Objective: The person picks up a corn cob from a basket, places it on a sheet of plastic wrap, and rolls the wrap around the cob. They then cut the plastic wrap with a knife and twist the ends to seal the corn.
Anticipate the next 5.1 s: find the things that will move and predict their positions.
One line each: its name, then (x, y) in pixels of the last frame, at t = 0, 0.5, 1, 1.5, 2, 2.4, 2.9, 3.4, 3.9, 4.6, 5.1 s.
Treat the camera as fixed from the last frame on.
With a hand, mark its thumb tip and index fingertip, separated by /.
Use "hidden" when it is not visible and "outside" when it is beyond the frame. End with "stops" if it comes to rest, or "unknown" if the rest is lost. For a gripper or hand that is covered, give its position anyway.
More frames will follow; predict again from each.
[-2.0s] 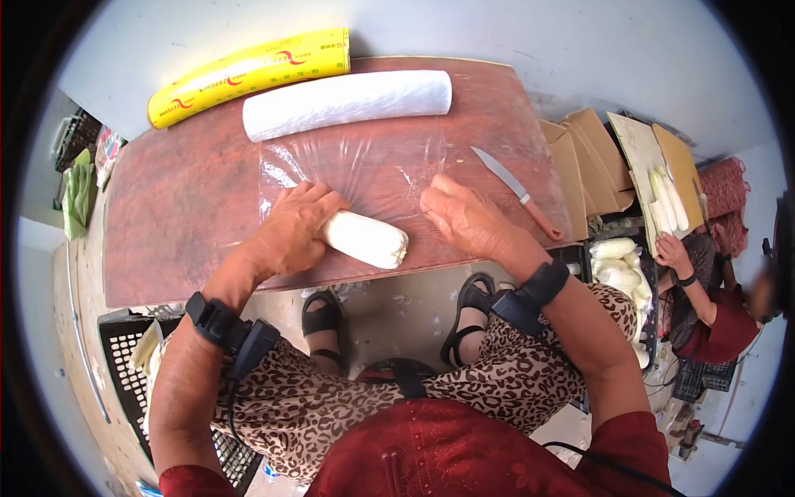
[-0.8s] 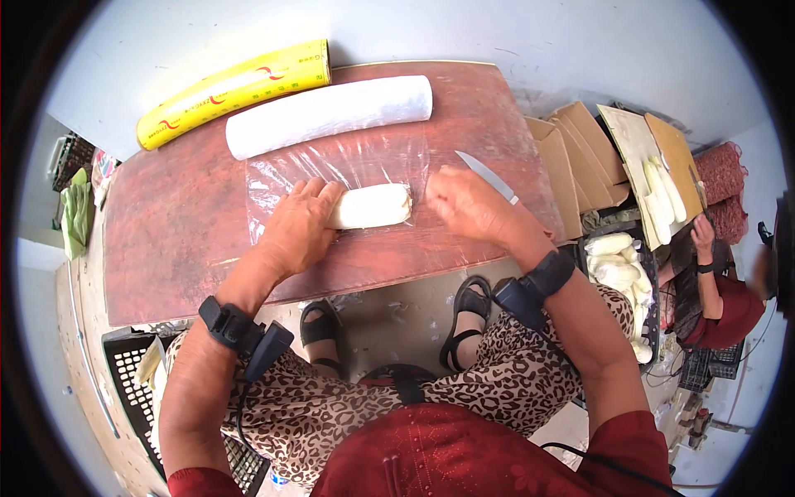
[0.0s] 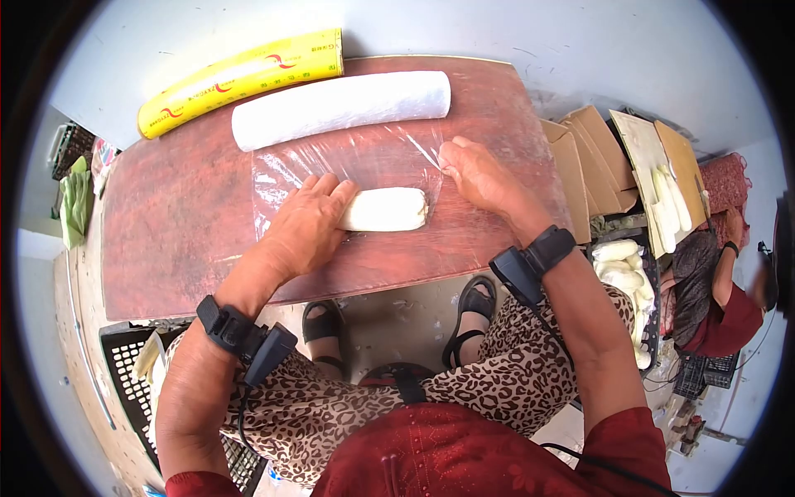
right hand: (449, 164)/(456, 166) (457, 169)/(460, 170) (443, 177)/(447, 173) (448, 182)/(455, 180) (458, 186)/(460, 183) (436, 201)/(438, 195) (442, 205)/(450, 203) (470, 212)/(471, 203) (442, 220)/(446, 216) (474, 231)/(480, 230) (446, 186)/(462, 191)

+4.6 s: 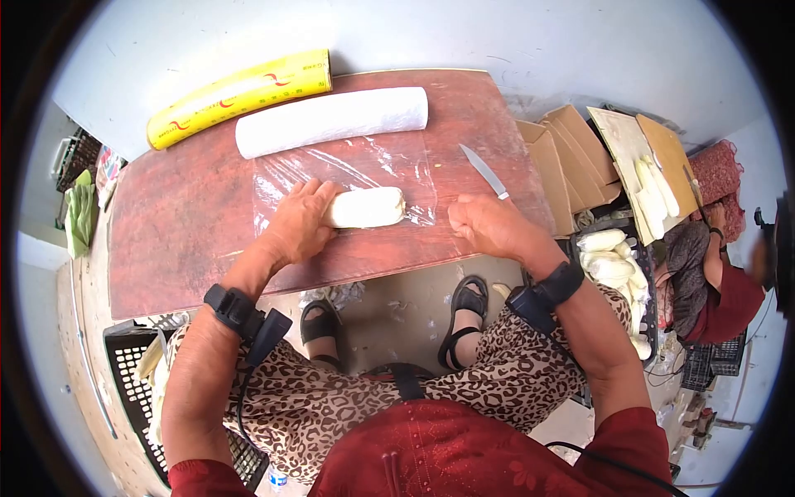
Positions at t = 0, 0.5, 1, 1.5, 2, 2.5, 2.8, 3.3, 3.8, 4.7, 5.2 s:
right hand: (461, 225)/(466, 223) (432, 186)/(448, 190) (436, 190)/(438, 187) (437, 196)/(438, 196) (437, 206)/(436, 203) (435, 209)/(437, 206) (434, 214)/(435, 207) (434, 215)/(440, 211) (438, 215)/(442, 212) (434, 214)/(438, 207) (434, 215)/(434, 205)

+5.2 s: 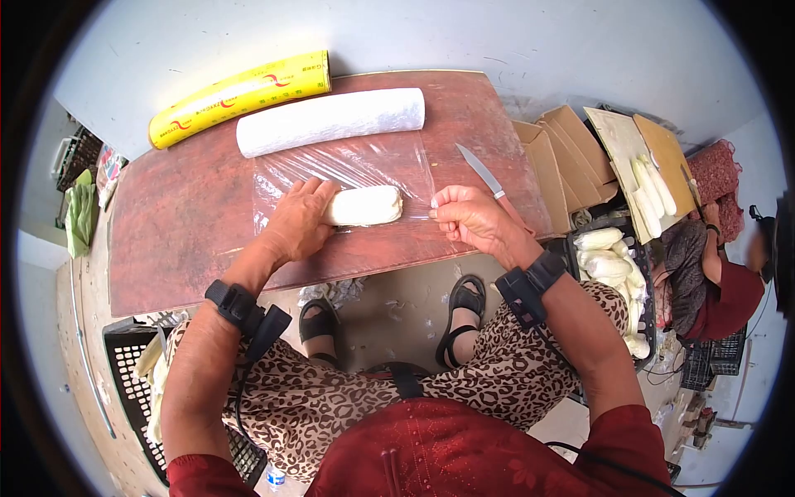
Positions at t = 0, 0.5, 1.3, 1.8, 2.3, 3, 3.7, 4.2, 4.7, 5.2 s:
left hand: (326, 224)/(335, 193) (327, 224)/(335, 194) (326, 225)/(336, 192) (328, 224)/(337, 192) (326, 224)/(335, 195) (329, 229)/(340, 193) (257, 233)/(251, 219) (271, 245)/(260, 251) (259, 248)/(255, 254) (258, 246)/(255, 237)
right hand: (432, 215)/(433, 204) (434, 212)/(443, 207) (429, 193)/(436, 195) (434, 203)/(438, 200) (439, 206)/(438, 204) (383, 229)/(366, 195) (398, 222)/(381, 196) (399, 222)/(382, 191) (394, 216)/(388, 187) (398, 220)/(381, 184)

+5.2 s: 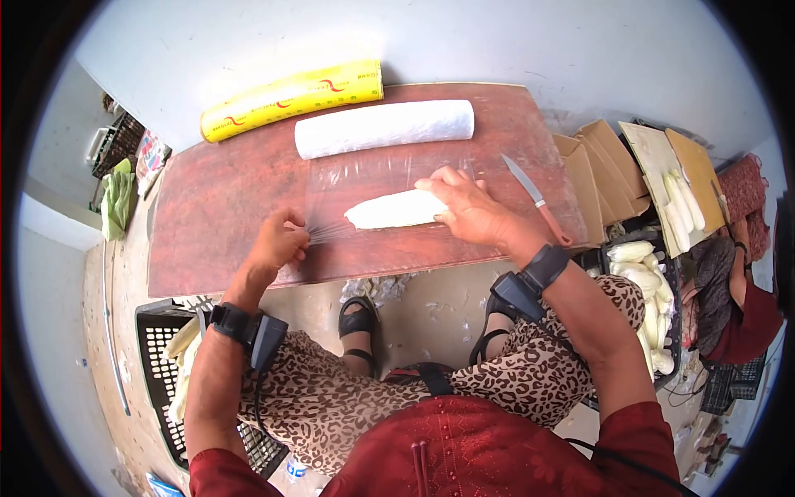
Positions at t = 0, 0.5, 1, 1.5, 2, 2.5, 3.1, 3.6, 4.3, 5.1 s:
husked white corn cob: (401, 210) (401, 207) (403, 203) (401, 203) (402, 200) (397, 201) (413, 198) stops
left hand: (306, 236)/(303, 228) (301, 218)/(299, 211) (297, 208)/(295, 203) (297, 204)/(295, 199) (297, 222)/(296, 219) (363, 206)/(343, 169) (394, 223)/(400, 179) (392, 221)/(397, 179) (405, 219)/(416, 174) (407, 223)/(415, 182)
right hand: (437, 221)/(424, 187) (419, 232)/(416, 182) (426, 220)/(418, 191) (420, 224)/(415, 179) (426, 214)/(412, 182) (426, 214)/(413, 187) (451, 167)/(446, 156) (444, 229)/(462, 198) (466, 202)/(465, 200) (468, 201)/(470, 199)

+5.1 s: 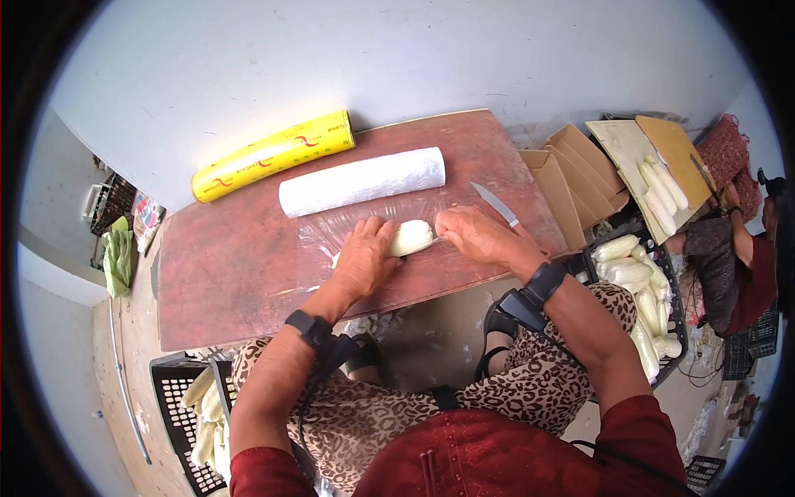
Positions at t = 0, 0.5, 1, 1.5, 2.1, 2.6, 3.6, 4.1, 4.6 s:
husked white corn cob: (393, 242) (393, 236) (391, 234) (385, 243) (383, 245) (384, 256) (382, 255) (391, 249) (394, 245)
clear plastic wrap sheet: (366, 215) (361, 212) (350, 214) (343, 221) (360, 224) (365, 233) (366, 232) (352, 235) (345, 233)
left hand: (395, 262)/(396, 224) (396, 251)/(395, 220) (394, 242)/(392, 219) (383, 234)/(380, 211) (361, 269)/(358, 243) (352, 272)/(356, 260) (333, 235)/(328, 219) (402, 281)/(379, 241) (396, 269)/(378, 242)
right hand: (447, 234)/(448, 232) (444, 205)/(443, 206) (404, 245)/(399, 227) (406, 256)/(399, 228) (411, 255)/(399, 226) (410, 266)/(403, 241) (408, 259)/(405, 242) (405, 243)/(403, 219) (423, 209)/(406, 170)

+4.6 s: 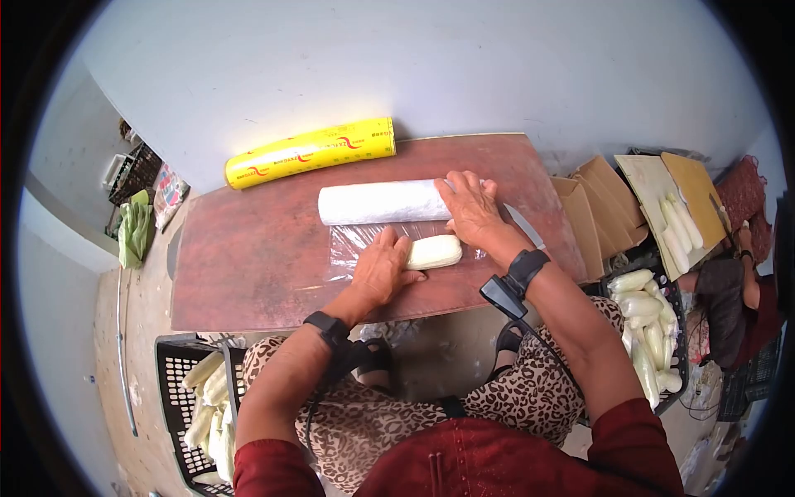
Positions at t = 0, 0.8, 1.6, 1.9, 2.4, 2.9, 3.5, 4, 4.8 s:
husked white corn cob: (420, 255) (421, 271) (423, 285) (423, 285) (420, 285) (420, 285) (419, 288) (420, 288) (407, 294)
white roll of plastic wrap: (404, 200) (394, 188) (395, 178) (391, 189) stops
clear plastic wrap sheet: (375, 239) (392, 236) (399, 234) (399, 241) (401, 242) (402, 242) (402, 244) stops
left hand: (419, 278)/(406, 250) (421, 296)/(408, 266) (420, 311)/(412, 275) (419, 310)/(410, 276) (417, 312)/(407, 277) (414, 314)/(409, 275) (414, 314)/(409, 278) (414, 314)/(409, 280) (386, 321)/(377, 292)
right hand: (451, 224)/(439, 185) (446, 185)/(443, 178) (455, 193)/(442, 164) (452, 229)/(440, 213) (496, 272)/(483, 253) (496, 299)/(494, 293) (478, 288)/(477, 281) (459, 273)/(459, 259) (433, 308)/(420, 277)

